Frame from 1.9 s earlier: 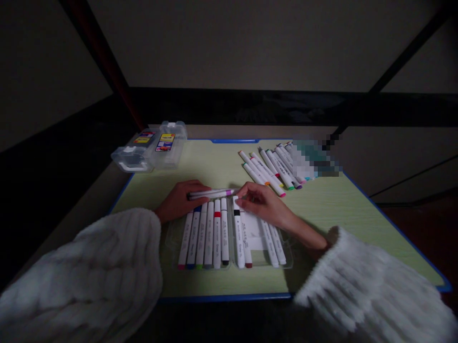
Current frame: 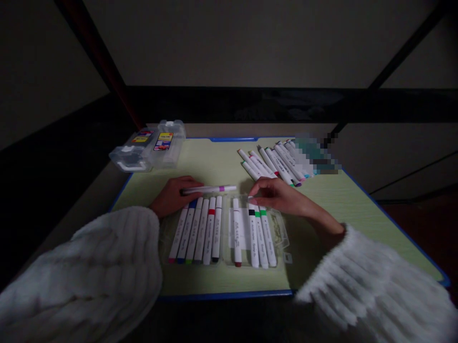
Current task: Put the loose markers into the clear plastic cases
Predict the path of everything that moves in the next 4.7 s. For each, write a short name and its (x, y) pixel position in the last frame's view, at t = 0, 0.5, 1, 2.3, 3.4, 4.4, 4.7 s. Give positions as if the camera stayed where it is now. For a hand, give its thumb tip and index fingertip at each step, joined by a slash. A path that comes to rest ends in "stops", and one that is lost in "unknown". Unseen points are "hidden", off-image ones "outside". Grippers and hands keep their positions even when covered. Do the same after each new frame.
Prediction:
open clear plastic marker case: (224, 232) (224, 232) (224, 232) (224, 232) (231, 225) (235, 223) (236, 223)
right hand: (250, 201)/(251, 200) (248, 214)/(248, 201) (249, 231)/(244, 206) (272, 198)/(261, 201) (267, 191)/(260, 195) (260, 190)/(248, 190) (241, 205)/(221, 201)

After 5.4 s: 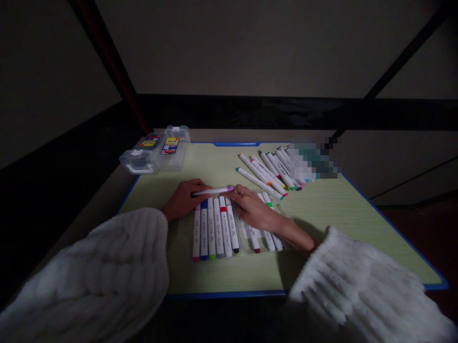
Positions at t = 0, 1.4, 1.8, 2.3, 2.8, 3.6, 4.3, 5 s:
white marker with red band: (225, 227) (227, 225) (229, 224) (246, 214) (264, 216) (259, 222) stops
right hand: (239, 207)/(220, 198) (231, 197)/(226, 197) (231, 195)/(233, 193) (250, 185)/(251, 180) (261, 189)/(261, 184) (254, 198)/(249, 194) (251, 213)/(247, 201) (251, 214)/(248, 202)

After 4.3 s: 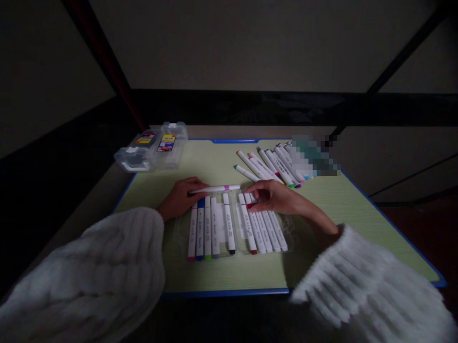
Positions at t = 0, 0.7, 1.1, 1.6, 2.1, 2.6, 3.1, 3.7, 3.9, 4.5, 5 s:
right hand: (249, 212)/(244, 199) (249, 212)/(246, 200) (248, 212)/(244, 198) (245, 209)/(238, 197) (246, 198)/(239, 196) (242, 195)/(245, 194) (238, 195)/(241, 195) (239, 217)/(233, 197) stops

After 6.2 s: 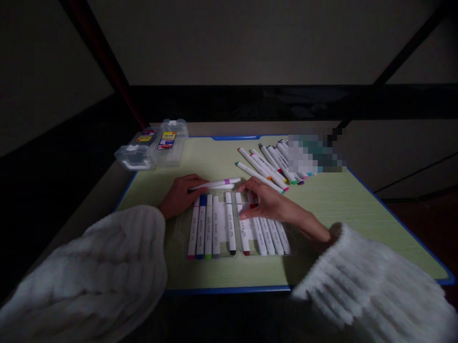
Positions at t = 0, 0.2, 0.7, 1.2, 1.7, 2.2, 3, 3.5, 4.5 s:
white marker with purple band: (215, 184) (211, 173) (224, 178) (231, 188) (233, 186) (240, 183) (248, 187) (251, 217) (251, 225)
white marker with mint band: (217, 188) (213, 179) (229, 186) (228, 194) (234, 191) (234, 188) (213, 172) stops
left hand: (208, 188)/(211, 186) (204, 180)/(206, 177) (214, 185)/(213, 195) (221, 201)/(225, 187) (219, 199)/(226, 190) (215, 190)/(221, 195) (213, 187)/(214, 191) stops
right hand: (240, 218)/(238, 195) (239, 211)/(238, 193) (241, 188)/(242, 160) (243, 182)/(247, 182) (247, 176)/(250, 179) (251, 172)/(253, 175) (258, 167)/(262, 162) (241, 186)/(240, 186) (247, 221)/(242, 196)

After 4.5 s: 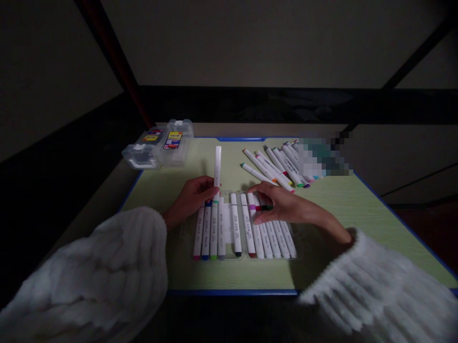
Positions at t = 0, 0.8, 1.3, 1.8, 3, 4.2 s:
white marker with mint band: (218, 175) (217, 175) (218, 175) (220, 177) (257, 185) (257, 191)
left hand: (220, 190)/(218, 191) (222, 189)/(219, 190) (222, 190)/(219, 190) (223, 192)/(222, 194) (215, 190)/(215, 195) (212, 196)/(213, 203)
right hand: (253, 223)/(247, 197) (253, 230)/(247, 199) (253, 229)/(249, 203) (251, 221)/(246, 199) (253, 183)/(256, 190) (251, 186)/(259, 194)

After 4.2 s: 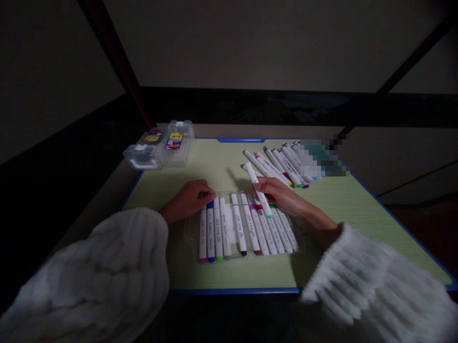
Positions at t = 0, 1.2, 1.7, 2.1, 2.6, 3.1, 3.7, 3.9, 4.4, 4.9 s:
white marker with lime end: (218, 229) (218, 229) (218, 229) (218, 229) (218, 229) (223, 232) (224, 231) (228, 226) (233, 227) (236, 228)
left hand: (214, 196)/(215, 203) (215, 196)/(215, 202) (217, 197)/(218, 204) (216, 196)/(216, 206) (217, 197)/(216, 203) (220, 201)/(221, 200) (220, 198)/(216, 195) (221, 194)/(216, 193) (226, 197)/(220, 195) (225, 199)/(227, 198)

